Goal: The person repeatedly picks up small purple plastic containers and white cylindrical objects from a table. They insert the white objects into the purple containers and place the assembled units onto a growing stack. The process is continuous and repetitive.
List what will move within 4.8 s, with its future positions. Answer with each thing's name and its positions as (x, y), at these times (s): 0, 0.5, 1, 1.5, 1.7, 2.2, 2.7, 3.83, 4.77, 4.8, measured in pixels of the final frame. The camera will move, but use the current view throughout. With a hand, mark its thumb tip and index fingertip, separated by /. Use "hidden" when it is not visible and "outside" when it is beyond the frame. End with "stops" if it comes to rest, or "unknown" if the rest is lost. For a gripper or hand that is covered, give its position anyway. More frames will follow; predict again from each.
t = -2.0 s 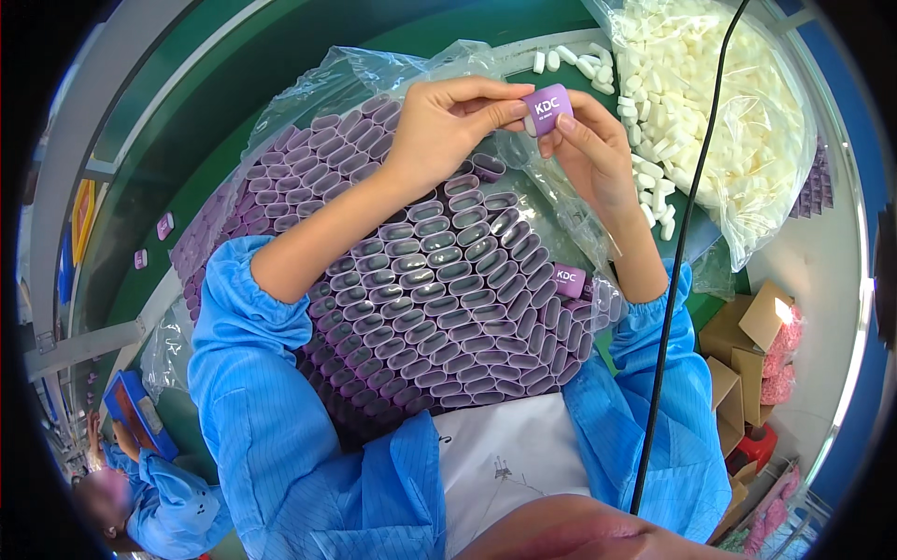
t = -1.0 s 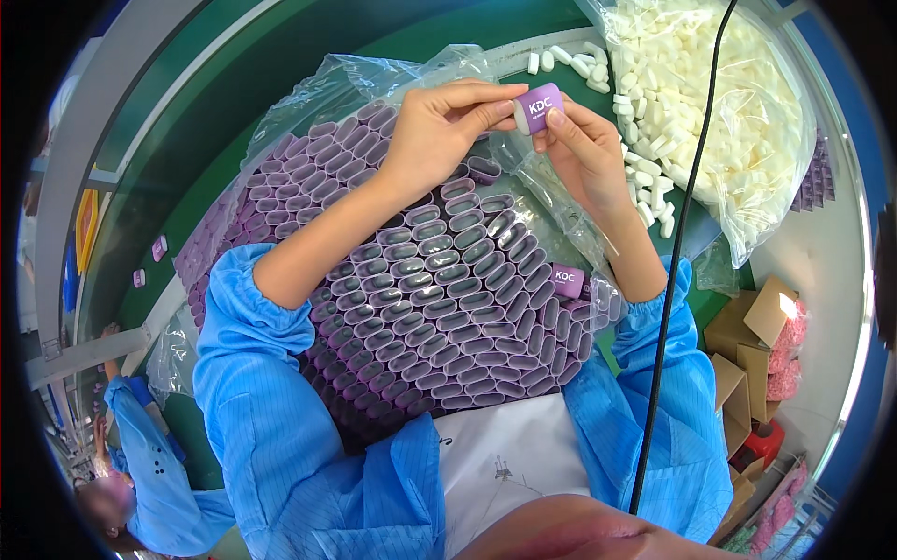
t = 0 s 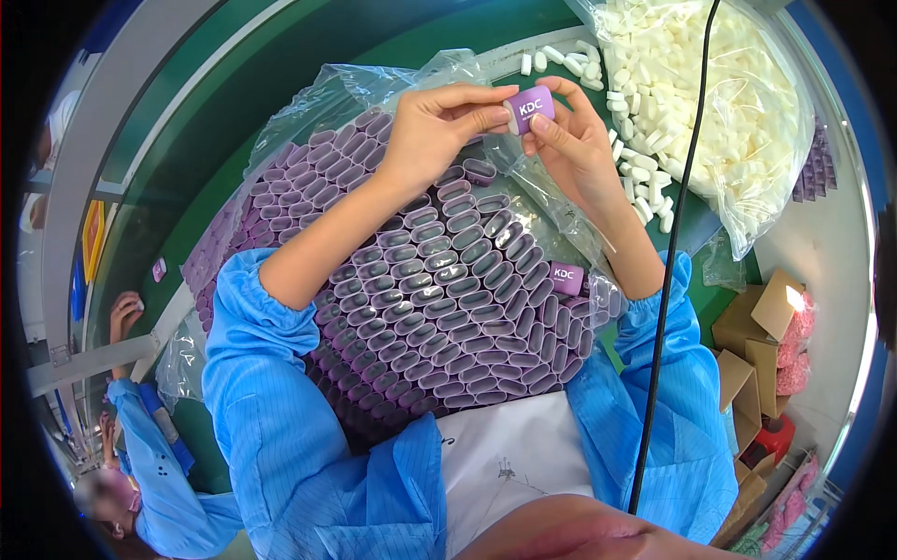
purple KDC container: (530, 109) (545, 111) (342, 69) (344, 82) stops
purple KDC container: hidden hidden (463, 128) (462, 125) (464, 104) (516, 128) (512, 131) (518, 133) (363, 80) (363, 80)
white plastic insert: hidden hidden hidden (561, 118) (559, 92) (537, 111) (516, 119) (520, 118) hidden hidden
left hand: (503, 116)/(513, 90) (517, 120)/(520, 80) (338, 78)/(336, 63) (461, 136)/(439, 114) (466, 125)/(443, 108) (515, 141)/(514, 110) (509, 145)/(520, 111) (507, 137)/(511, 107) (471, 172)/(481, 151) (469, 174)/(479, 153)
right hand: (540, 119)/(533, 85) (534, 122)/(530, 81) (602, 128)/(624, 135) (558, 112)/(571, 106) (553, 106)/(565, 102) (552, 123)/(550, 105) (530, 130)/(528, 120) (536, 135)/(538, 122) (583, 128)/(591, 120) (582, 126)/(588, 118)

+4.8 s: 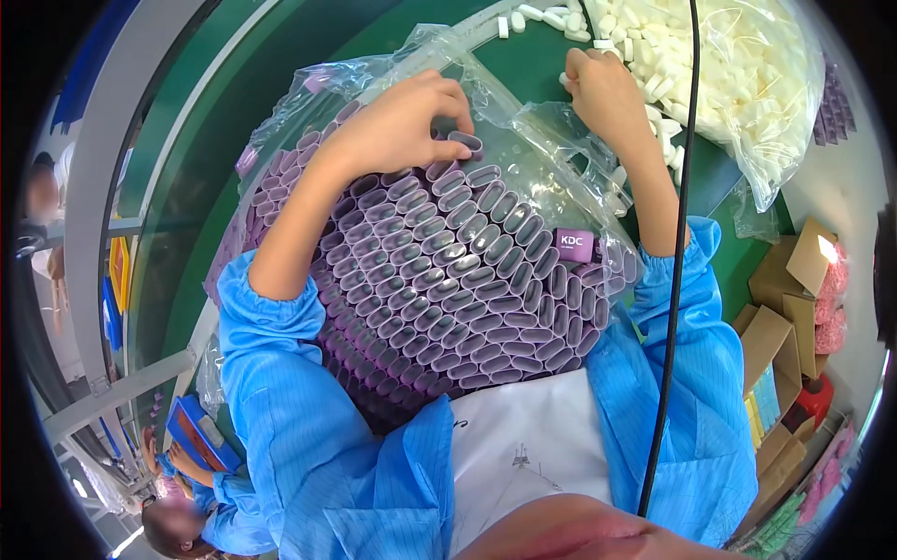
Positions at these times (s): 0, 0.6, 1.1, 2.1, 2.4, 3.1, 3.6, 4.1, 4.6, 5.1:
purple KDC container: (465, 144) (483, 67) (487, 66) (310, 81) (208, 216) stops
purple KDC container: hidden hidden hidden (414, 120) (414, 120) (450, 49) (459, 50) (435, 27) (326, 71) (326, 71)
purple KDC container: hidden hidden hidden hidden hidden hidden hidden (394, 121) (394, 121) (415, 104)
white plastic insert: (565, 80) (517, 56) (515, 53) hidden hidden hidden hidden hidden hidden hidden
white plastic insert: hidden hidden hidden (521, 21) (512, 24) (481, 38) (484, 37) hidden hidden hidden
left hand: (456, 148)/(464, 126) (471, 87)/(474, 54) (478, 90)/(481, 60) (298, 90)/(304, 84) (392, 80)/(385, 67) (439, 54)/(444, 36) (446, 57)/(457, 41) (410, 32)/(415, 21) (333, 46)/(323, 36) (417, 101)/(405, 80)
right hand: (575, 81)/(580, 71) (532, 67)/(527, 56) (538, 65)/(529, 53) (519, 24)/(526, 19) (498, 30)/(505, 23) (496, 47)/(490, 37) (503, 49)/(493, 37) (519, 34)/(512, 16) (512, 23)/(525, 21) (503, 34)/(508, 26)

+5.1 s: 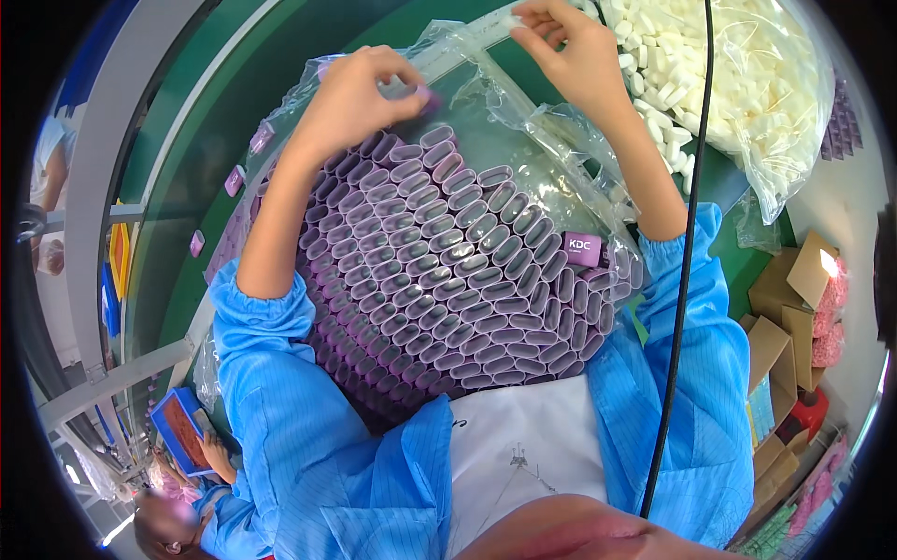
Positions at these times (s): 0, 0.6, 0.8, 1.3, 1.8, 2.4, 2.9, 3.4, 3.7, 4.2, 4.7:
purple KDC container: (425, 101) (467, 55) (463, 50) (465, 56) (461, 51) (328, 47) (296, 89) stops
purple KDC container: hidden (437, 137) (437, 137) (437, 137) (437, 137) (437, 137) (437, 137) (443, 129) (462, 76) (468, 80) (462, 70)
white plastic insert: (514, 22) (491, 38) (489, 38) (485, 40) (478, 31) hidden hidden hidden hidden hidden hidden
white plastic insert: hidden hidden hidden hidden hidden hidden hidden hidden (532, 39) (486, 63) (477, 50)
left hand: (427, 98)/(415, 76) (451, 61)/(455, 44) (443, 52)/(453, 38) (445, 60)/(458, 46) (445, 54)/(456, 38) (325, 47)/(319, 46) (444, 136)/(448, 106) (433, 130)/(444, 112) (454, 91)/(459, 62) (462, 90)/(468, 61) (455, 79)/(463, 55)
right hand: (518, 34)/(523, 26) (499, 47)/(496, 36) (503, 51)/(495, 34) (506, 56)/(496, 42) (489, 76)/(488, 39) (570, 28)/(561, 16) (599, 44)/(585, 35) (600, 57)/(606, 52) (543, 55)/(538, 37) (501, 74)/(492, 57) (501, 79)/(493, 59)

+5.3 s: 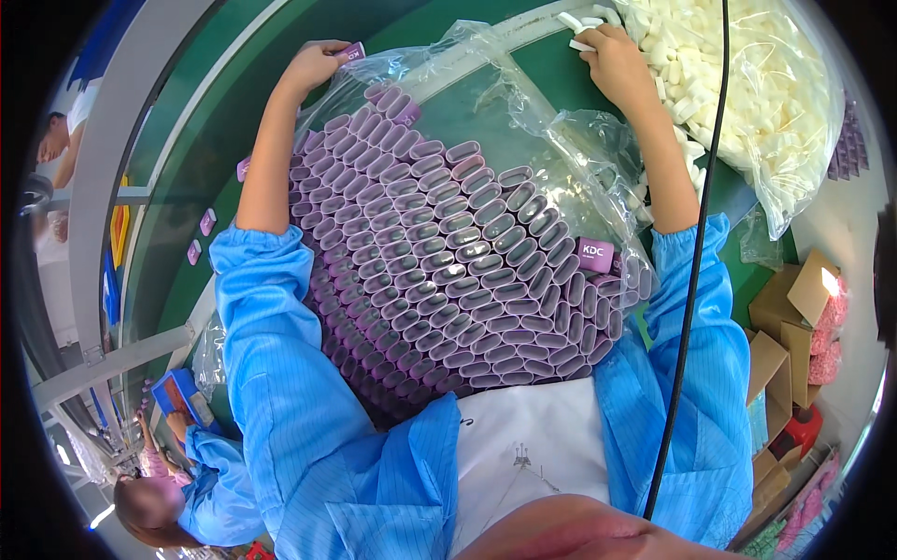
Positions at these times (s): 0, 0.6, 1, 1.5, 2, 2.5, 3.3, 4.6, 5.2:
purple KDC container: (349, 55) (228, 186) stops
purple KDC container: (404, 111) (452, 80) (494, 72) (493, 71) (396, 6) (379, 29) (334, 66) (267, 132) (267, 132)
purple KDC container: hidden hidden hidden hidden (388, 104) (388, 104) (388, 104) (479, 67) (476, 65)
white plastic insert: (580, 45) (550, 47) (514, 62) (512, 59) (442, 36) (396, 27) hidden hidden hidden
white plastic insert: hidden hidden hidden hidden hidden hidden (570, 23) (503, 58) (511, 59)
left hand: (343, 55)/(343, 44) (457, 90)/(456, 72) (500, 81)/(494, 61) (493, 72)/(491, 56) (397, 14)/(393, 7) (382, 32)/(383, 22) (337, 56)/(326, 50) (476, 72)/(480, 54) (470, 70)/(477, 52)
right hand: (582, 47)/(578, 40) (558, 56)/(555, 45) (523, 66)/(519, 55) (528, 67)/(517, 54) (568, 33)/(565, 18) (527, 21)/(519, 12) (570, 13)/(574, 6) (510, 69)/(511, 55) (520, 75)/(519, 55)

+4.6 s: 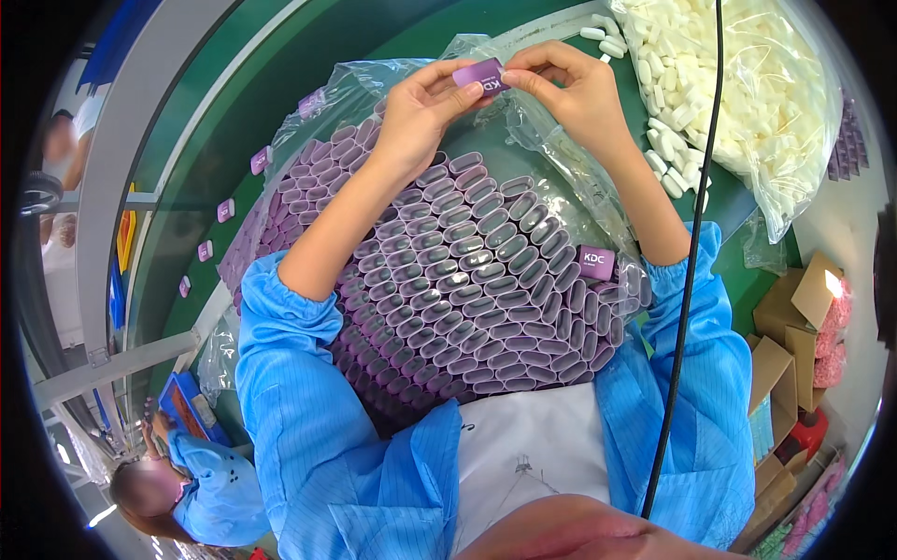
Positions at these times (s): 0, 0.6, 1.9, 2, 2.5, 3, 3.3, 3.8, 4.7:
purple KDC container: (479, 78) (476, 77) (483, 80) (486, 83) (487, 86) (484, 85) (485, 83) (377, 37) hidden
purple KDC container: hidden hidden hidden hidden hidden hidden hidden (386, 112) (436, 64)
left hand: (476, 84)/(480, 66) (470, 83)/(476, 64) (476, 96)/(476, 69) (477, 96)/(478, 69) (481, 102)/(479, 73) (477, 99)/(481, 70) (477, 98)/(480, 69) (379, 49)/(375, 33) (429, 71)/(418, 52)
right hand: (509, 81)/(510, 67) (519, 86)/(517, 67) (529, 80)/(521, 60) (528, 82)/(519, 63) (514, 86)/(512, 74) (519, 89)/(515, 75) (512, 94)/(510, 75) (586, 37)/(593, 31) (547, 57)/(547, 44)

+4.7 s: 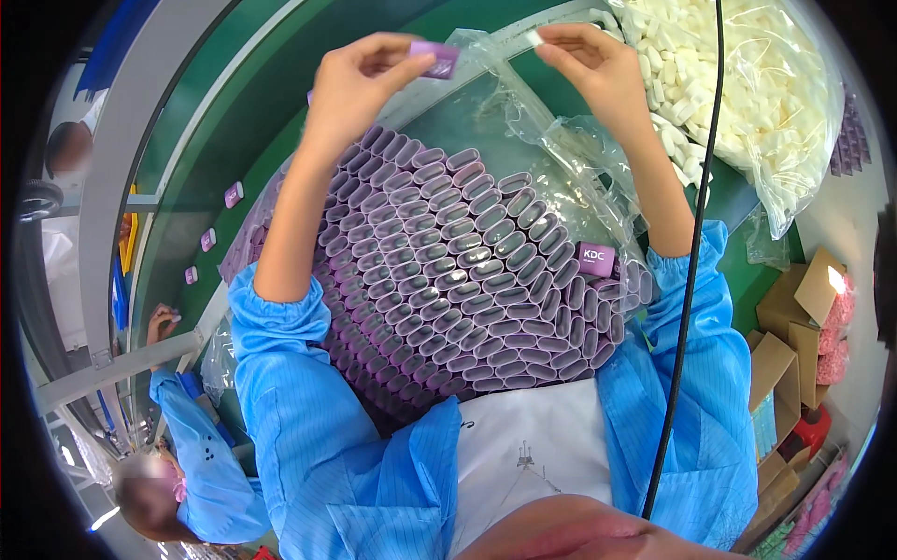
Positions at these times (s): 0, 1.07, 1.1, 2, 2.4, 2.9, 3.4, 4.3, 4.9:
purple KDC container: (433, 60) (484, 66) (484, 67) (489, 47) (385, 51) (372, 68) stops
purple KDC container: (513, 182) (513, 182) (513, 182) (513, 182) (513, 182) (518, 182) (524, 137) (514, 64) (508, 57)
white plastic insert: (534, 38) (510, 59) (510, 59) hidden hidden hidden hidden hidden hidden
white plastic insert: hidden hidden hidden hidden hidden (594, 63) (580, 76) (539, 50) (533, 49)
left hand: (426, 68)/(415, 48) (472, 66)/(481, 59) (473, 66)/(482, 59) (464, 43)/(475, 42) (383, 44)/(374, 41) (519, 187)/(514, 152) (515, 129)/(521, 99) (492, 73)/(496, 49) (484, 62)/(489, 43)
right hand: (545, 52)/(545, 39) (521, 73)/(513, 58) (520, 74)/(512, 58) (516, 63)/(518, 44) (612, 40)/(611, 37) (588, 60)/(602, 58) (579, 81)/(585, 73) (548, 63)/(545, 55) (549, 63)/(540, 50)

